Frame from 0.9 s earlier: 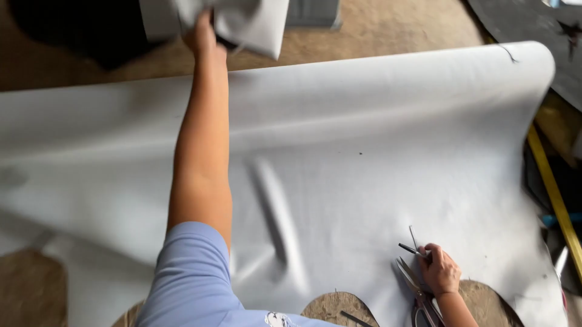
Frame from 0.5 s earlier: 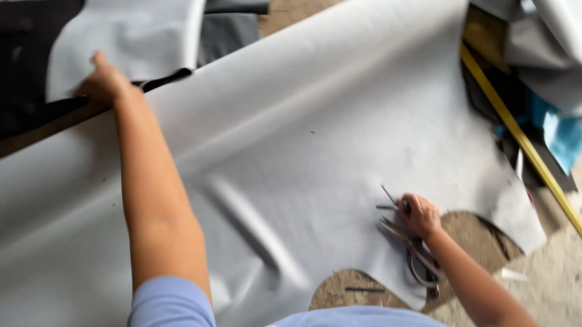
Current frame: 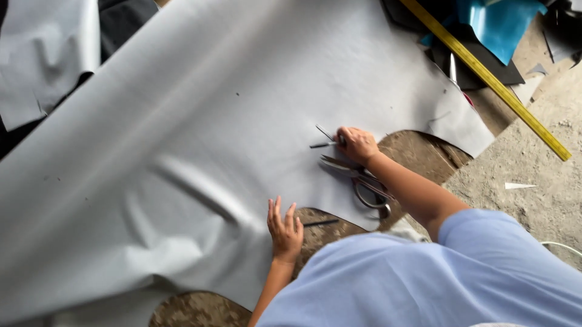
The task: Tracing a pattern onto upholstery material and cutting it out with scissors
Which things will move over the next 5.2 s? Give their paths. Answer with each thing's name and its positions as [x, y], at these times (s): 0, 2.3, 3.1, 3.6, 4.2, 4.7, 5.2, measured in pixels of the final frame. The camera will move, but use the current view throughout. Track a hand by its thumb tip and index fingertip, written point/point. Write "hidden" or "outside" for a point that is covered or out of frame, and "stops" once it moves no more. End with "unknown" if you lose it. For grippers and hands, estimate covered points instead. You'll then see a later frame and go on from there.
large light gray upholstery sheet: [218, 136] [218, 136] [206, 230] [199, 248] [195, 241] [160, 297] [149, 288]
black curved embossed template: hidden [261, 288] [261, 288] [261, 288] [261, 288] [261, 288] [218, 227]
black and silver pen: [326, 144] hidden [370, 185] [412, 134] [289, 246] [269, 260] [295, 171]
large scissors with maroon handles: [362, 180] [362, 180] [358, 186] [395, 148] [372, 185] stops
left hand: [291, 217]/[287, 202] outside outside outside outside outside outside
right hand: [336, 145]/[339, 135] [395, 149]/[395, 153] [374, 202]/[383, 185] [398, 158]/[411, 154] [290, 260]/[296, 256] [269, 275]/[278, 270] [286, 182]/[308, 178]

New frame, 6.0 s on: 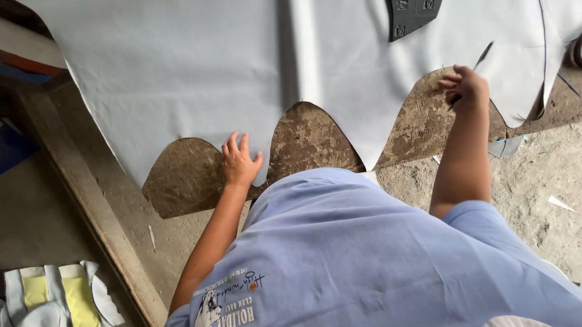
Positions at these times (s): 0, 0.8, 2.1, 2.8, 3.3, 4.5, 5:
large light gray upholstery sheet: [282, 59] [314, 57] [254, 97] [186, 137] [172, 144] stops
black curved embossed template: [414, 14] [414, 14] [414, 14] [263, 83] [94, 165] [98, 164] [118, 152]
black and silver pen: [475, 71] hidden hidden hidden [219, 122] [212, 117] [217, 111]
left hand: [257, 155]/[247, 135] [226, 156]/[221, 146] [156, 189]/[151, 197] [135, 192]/[140, 198] [125, 160]/[110, 150] [129, 154]/[114, 140] [140, 164]/[154, 132]
right hand: [451, 67]/[445, 77] [511, 27]/[507, 32] [460, 53]/[459, 57] [293, 74]/[298, 67] [210, 132]/[218, 133] [205, 125]/[229, 127] [210, 120]/[231, 122]

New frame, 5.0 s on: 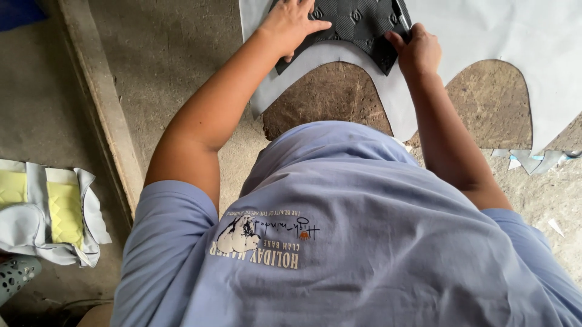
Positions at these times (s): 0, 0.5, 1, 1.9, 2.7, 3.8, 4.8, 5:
black curved embossed template: [350, 20] [354, 21] [332, 13] [332, 13] [332, 13] [332, 13] outside [564, 4]
black and silver pen: [403, 20] [453, 5] [310, 75] [442, 62] [413, 16] hidden [530, 18] outside
left hand: [286, 57]/[329, 20] [280, 59]/[326, 21] [281, 46]/[325, 20] [364, 35]/[350, 14] [388, 44]/outside [391, 42]/outside [369, 20]/outside [433, 32]/[454, 6]
right hand: [387, 30]/[411, 40] outside/[419, 8] [292, 79]/[286, 75] [424, 49]/[419, 48] [387, 25]/[387, 17] outside [505, 18]/[528, 13] [570, 28]/outside

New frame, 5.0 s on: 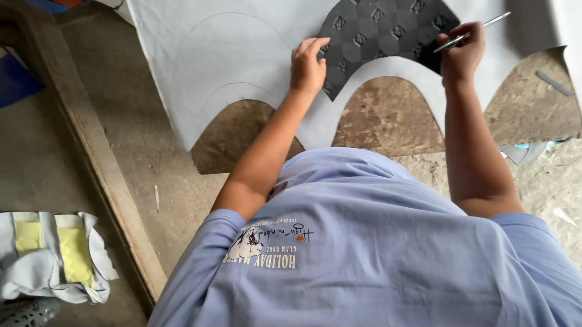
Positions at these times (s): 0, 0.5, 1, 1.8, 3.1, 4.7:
black curved embossed template: [382, 29] [388, 40] [382, 45] [384, 34] stops
black and silver pen: [468, 34] [467, 39] [453, 52] [372, 105] [476, 44] outside
left hand: [316, 60]/[322, 37] [324, 78]/[327, 56] [327, 74]/[333, 59] [338, 87]/[373, 55] [425, 64]/[409, 23] [430, 61]/[414, 17]
right hand: [435, 37]/[449, 31] [422, 61]/[439, 46] [420, 60]/[438, 48] [360, 108]/[356, 103] [468, 41]/[459, 44] outside

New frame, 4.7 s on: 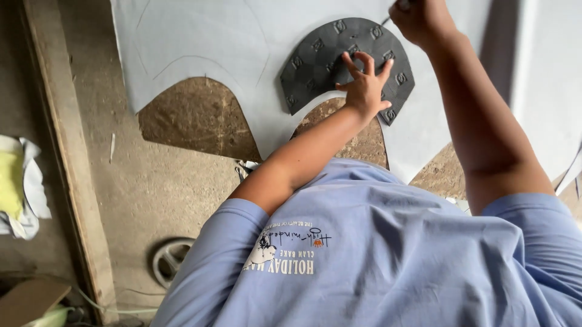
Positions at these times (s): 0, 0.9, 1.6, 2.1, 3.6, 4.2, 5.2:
large light gray upholstery sheet: [418, 77] [289, 7] outside [353, 45] stops
black curved embossed template: [346, 55] [346, 55] [336, 49] [497, 70] [480, 68] [475, 69] [473, 67]
black and silver pen: [396, 9] [434, 147] [405, 85] [558, 148] [554, 102] [552, 104] [558, 106]
left hand: [392, 104]/[389, 57] [146, 8]/[106, 12] outside [247, 57]/[252, 54] [423, 101]/[422, 95] [426, 100]/[421, 96] [441, 85]/[466, 93]
right hand: [403, 6]/[412, 9] [406, 143]/[422, 138] [368, 94]/[390, 87] [544, 119]/[563, 139] [540, 96]/[555, 97] [539, 96]/[554, 99] [546, 97]/[563, 97]

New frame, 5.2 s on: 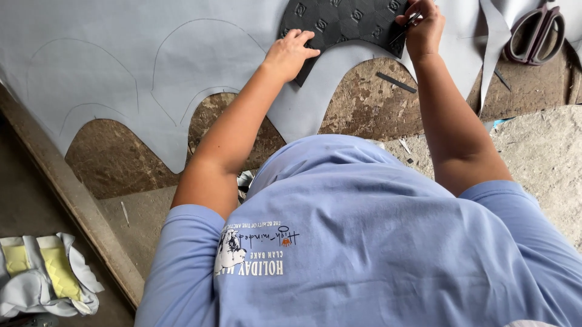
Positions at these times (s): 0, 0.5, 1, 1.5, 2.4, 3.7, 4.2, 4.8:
black curved embossed template: [341, 20] [344, 19] [344, 19] [344, 19] [344, 19] [344, 19] [343, 24] [454, 9]
black and silver pen: [412, 22] [340, 91] [356, 53] [447, 29] [299, 29] [428, 30] [565, 41] outside
large scissors with maroon handles: [541, 25] [541, 25] [541, 25] [541, 25] [541, 25] [541, 25] [557, 23] outside
left hand: [294, 54]/[321, 50] [304, 62]/[336, 31] [304, 55]/[341, 38] [325, 61]/[340, 38] [335, 38]/[330, 19] [357, 49]/[354, 18] [320, 58]/[293, 18] outside
right hand: [400, 18]/[408, 12] [331, 90]/[319, 87] [343, 60]/[333, 57] [436, 23]/[421, 23] [292, 47]/[293, 48] [415, 26]/[417, 34] [515, 42]/[558, 40] outside

